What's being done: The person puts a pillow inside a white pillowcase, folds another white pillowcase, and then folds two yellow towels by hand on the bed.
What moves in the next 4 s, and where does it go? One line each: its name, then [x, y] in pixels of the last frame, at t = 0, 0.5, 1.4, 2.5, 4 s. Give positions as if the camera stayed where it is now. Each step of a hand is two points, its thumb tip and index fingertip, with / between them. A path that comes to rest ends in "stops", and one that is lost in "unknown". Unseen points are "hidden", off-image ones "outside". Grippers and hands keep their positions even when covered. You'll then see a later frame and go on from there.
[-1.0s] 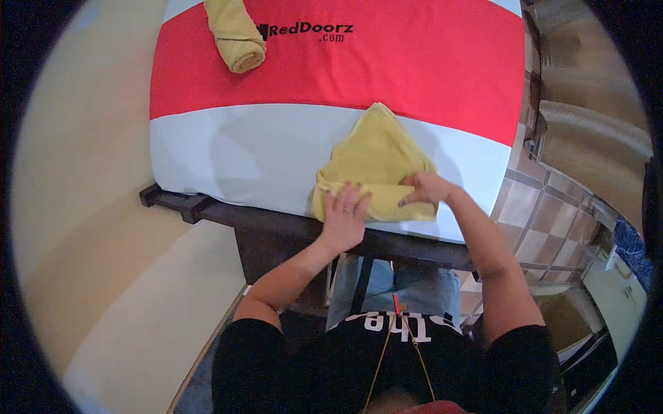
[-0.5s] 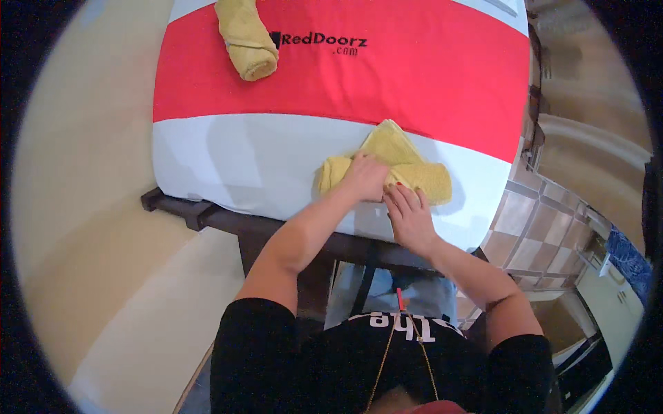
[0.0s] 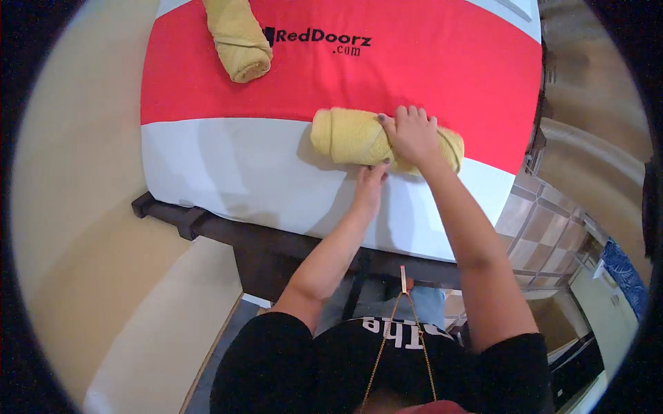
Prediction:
yellow towel: [385, 141] [389, 196] [386, 189] [388, 196] [290, 5]
left hand: [395, 176]/[385, 162] [381, 209]/[381, 192] [383, 219]/[378, 189] [384, 232]/[369, 214] [310, 6]/outside
right hand: [386, 118]/[404, 117] [393, 244]/[392, 226] [388, 178]/[398, 172] [383, 187]/[394, 181] [436, 221]/[447, 208]

